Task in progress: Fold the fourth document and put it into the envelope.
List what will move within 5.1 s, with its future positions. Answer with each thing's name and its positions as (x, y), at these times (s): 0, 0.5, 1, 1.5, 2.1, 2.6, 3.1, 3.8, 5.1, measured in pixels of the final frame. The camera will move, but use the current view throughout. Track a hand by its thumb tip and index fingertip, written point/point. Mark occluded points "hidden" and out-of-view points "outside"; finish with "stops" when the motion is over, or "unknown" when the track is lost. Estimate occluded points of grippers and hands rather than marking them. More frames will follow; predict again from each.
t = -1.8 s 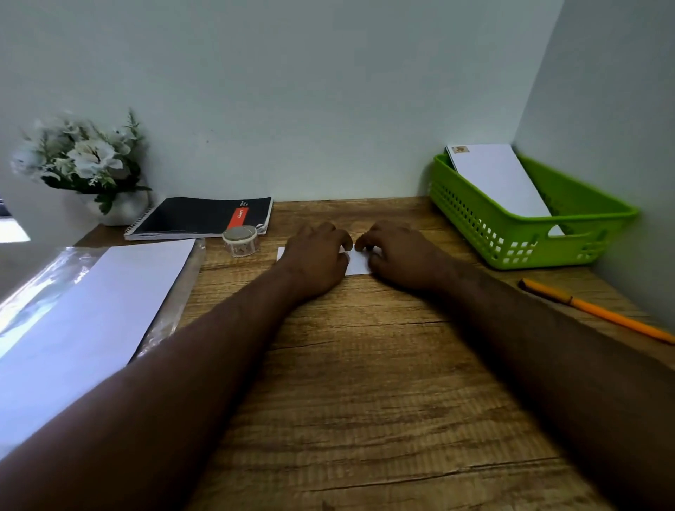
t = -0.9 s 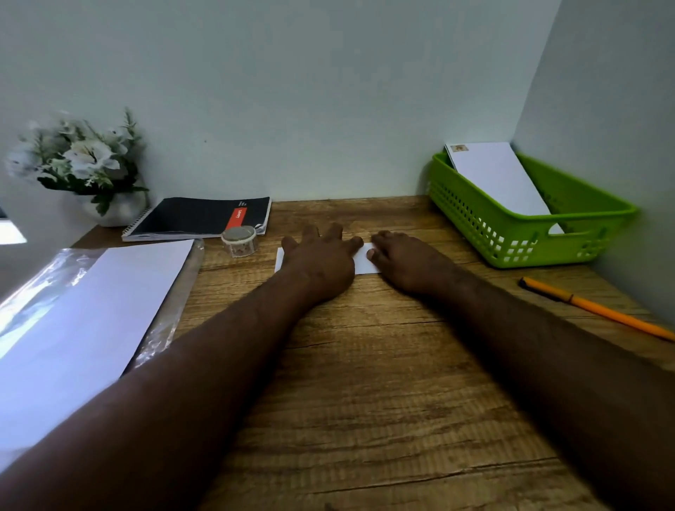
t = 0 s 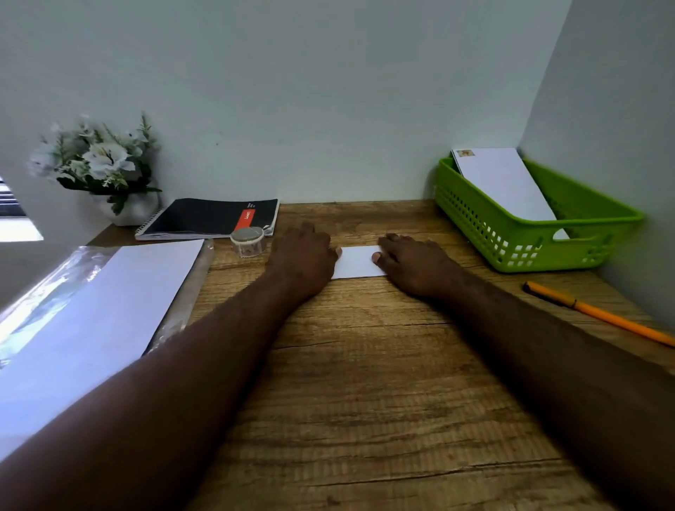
folded white paper: (352, 262) (355, 256) (360, 255) (353, 255) (362, 259) (370, 259) (359, 266) (322, 263) (322, 263)
white envelope: (102, 316) (102, 316) (102, 316) (102, 316) (102, 316) (102, 316) (102, 316) (147, 328) (310, 227)
left hand: (337, 245)/(327, 241) (346, 225)/(335, 227) (352, 250)/(353, 235) (352, 257)/(348, 234) (349, 258)/(345, 234) (374, 256)/(365, 236) (336, 265)/(310, 239) (210, 273)/(171, 253) unknown
right hand: (374, 251)/(379, 235) (378, 247)/(377, 221) (381, 260)/(376, 258) (354, 259)/(352, 238) (383, 253)/(390, 233) (386, 253)/(392, 233) (385, 253)/(393, 232) (236, 325)/(237, 278) (322, 235)/(325, 193)

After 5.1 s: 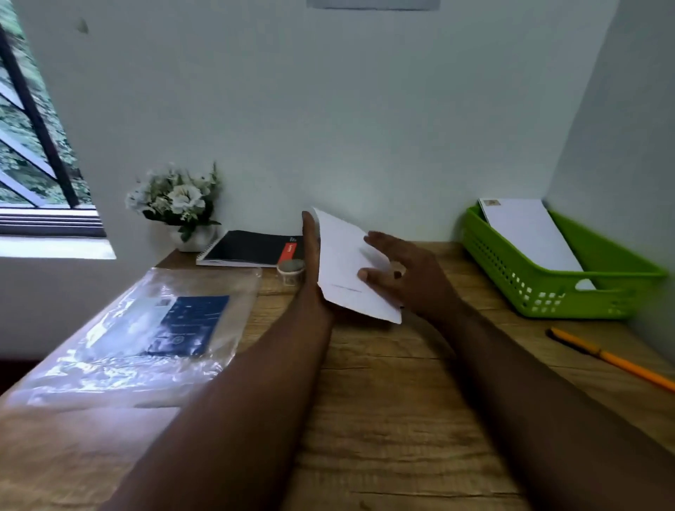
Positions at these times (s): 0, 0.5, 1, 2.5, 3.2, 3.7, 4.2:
white envelope: (350, 266) (333, 254) (326, 253) (322, 244) (324, 245) (303, 242) (310, 244)
right hand: (360, 273)/(364, 237) (350, 285)/(352, 257) (351, 279)/(354, 260) (369, 267)/(360, 260) (368, 271)/(356, 262) (355, 280)/(349, 258) (345, 292)/(336, 254)

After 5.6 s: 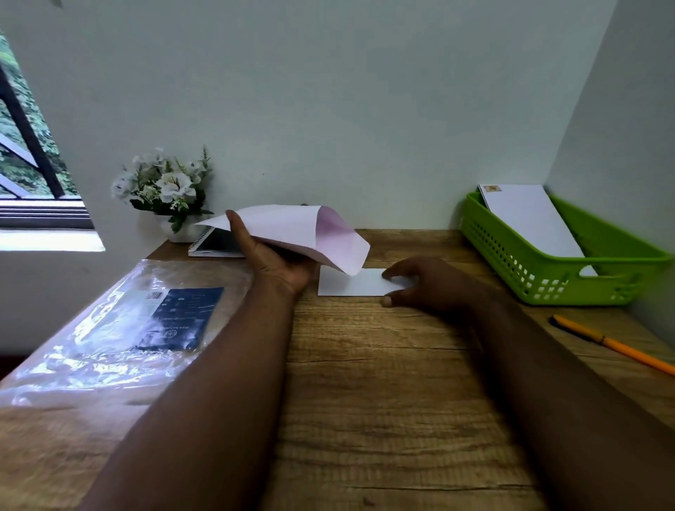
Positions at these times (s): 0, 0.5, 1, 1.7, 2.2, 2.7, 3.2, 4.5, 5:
folded white paper: (380, 282) (381, 242) (431, 207) (382, 278) (355, 258) (360, 257) hidden hidden hidden
white envelope: (290, 229) (290, 230) (284, 229) (276, 227) (278, 230) (324, 236) (382, 269) (384, 268) (387, 266)
left hand: (241, 206)/(288, 202) (240, 207)/(286, 203) (238, 209)/(279, 205) (247, 206)/(288, 202) (244, 208)/(285, 205) (285, 206)/(341, 214) (329, 232)/(333, 238) (352, 303)/(348, 299) (386, 305)/(389, 298)
right hand: (381, 302)/(381, 274) (393, 245)/(392, 230) (435, 212)/(423, 207) (378, 245)/(376, 234) (392, 267)/(383, 224) (359, 258)/(358, 220) (378, 325)/(365, 291) (417, 313)/(422, 310) (418, 316)/(419, 305)

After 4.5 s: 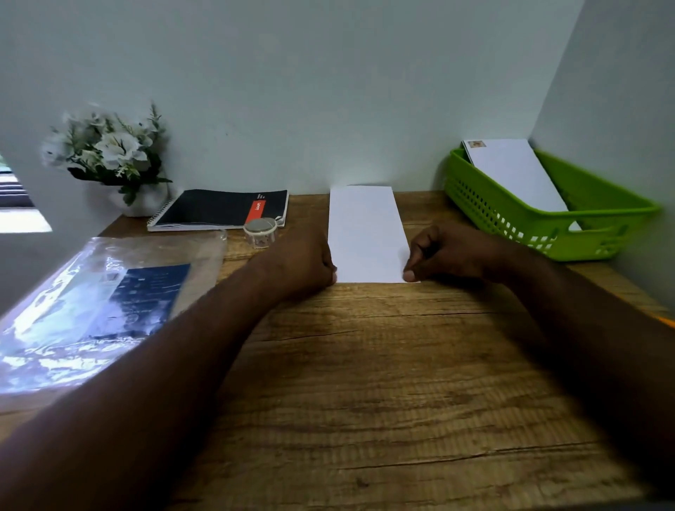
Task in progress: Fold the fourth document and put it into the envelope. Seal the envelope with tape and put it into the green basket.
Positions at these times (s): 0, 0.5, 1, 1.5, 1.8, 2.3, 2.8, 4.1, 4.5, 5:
white envelope: (367, 232) (371, 230) (372, 213) (366, 264) (367, 267) (368, 267) (352, 276) (358, 280) stops
roll of stamp-patterned tape: (260, 232) (260, 232) (260, 232) (260, 232) (260, 232) (260, 232) (267, 226) (361, 229) (363, 226) (365, 223)
left hand: (334, 272)/(330, 269) (371, 272)/(373, 265) (367, 251)/(373, 247) (301, 258)/(299, 238) (355, 250)/(343, 225) (365, 269)/(355, 240) (274, 232)/(259, 220) (356, 215)/(358, 225) stops
right hand: (404, 278)/(409, 275) (404, 282)/(405, 270) (391, 234)/(390, 232) (391, 270)/(378, 236) (380, 277)/(371, 247) (380, 278)/(371, 241) (365, 280)/(360, 247) (378, 235)/(374, 223) (378, 231)/(378, 214) (383, 220)/(380, 214)

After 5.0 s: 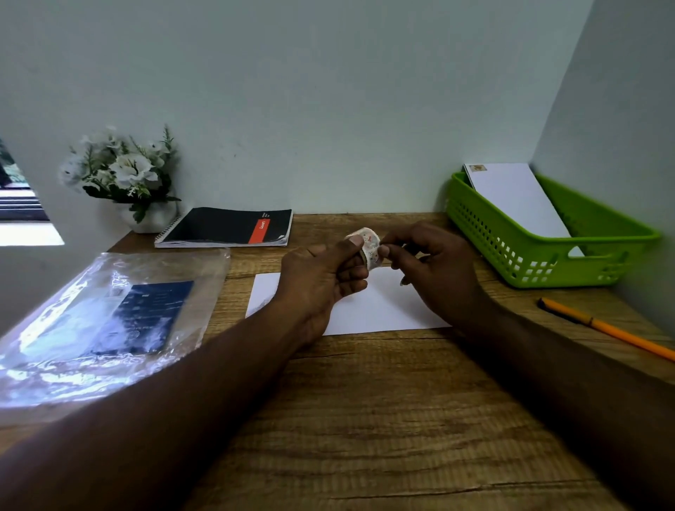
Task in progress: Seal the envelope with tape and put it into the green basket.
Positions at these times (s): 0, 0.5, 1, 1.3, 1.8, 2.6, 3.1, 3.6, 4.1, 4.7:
white envelope: (356, 303) (356, 303) (356, 303) (356, 303) (350, 299) (335, 307) (334, 304) stops
roll of stamp-patterned tape: (363, 248) (360, 243) (305, 231) (270, 253) (263, 254) stops
stamp-like piece of tape: hidden (375, 256) (374, 254) (383, 250) (415, 251) (421, 273) stops
left hand: (359, 237)/(360, 247) (351, 232)/(354, 243) (308, 220)/(312, 224) (273, 247)/(269, 247) (407, 305)/(410, 287) (414, 314)/(419, 266) (422, 310)/(428, 266) (422, 310)/(428, 270) stops
right hand: (382, 244)/(378, 238) (378, 248)/(376, 246) (384, 240)/(385, 240) (390, 239)/(394, 241) (419, 248)/(431, 222) (425, 270)/(424, 249) (424, 273)/(426, 258) (424, 273)/(428, 263) (420, 274)/(420, 265) (421, 274)/(419, 267)

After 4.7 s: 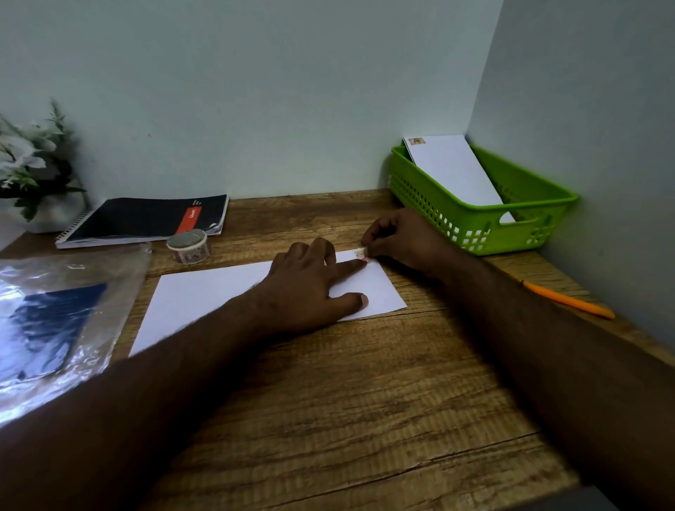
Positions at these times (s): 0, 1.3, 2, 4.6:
white envelope: (262, 293) (259, 293) (261, 295) (479, 140)
stamp-like piece of tape: (362, 254) (363, 255) hidden (430, 88)
left hand: (364, 291)/(368, 250) (368, 290)/(358, 253) (367, 292)/(347, 242) (452, 123)/(444, 121)
right hand: (365, 252)/(362, 246) (348, 237)/(353, 210) (354, 255)/(366, 201) (504, 184)/(512, 159)

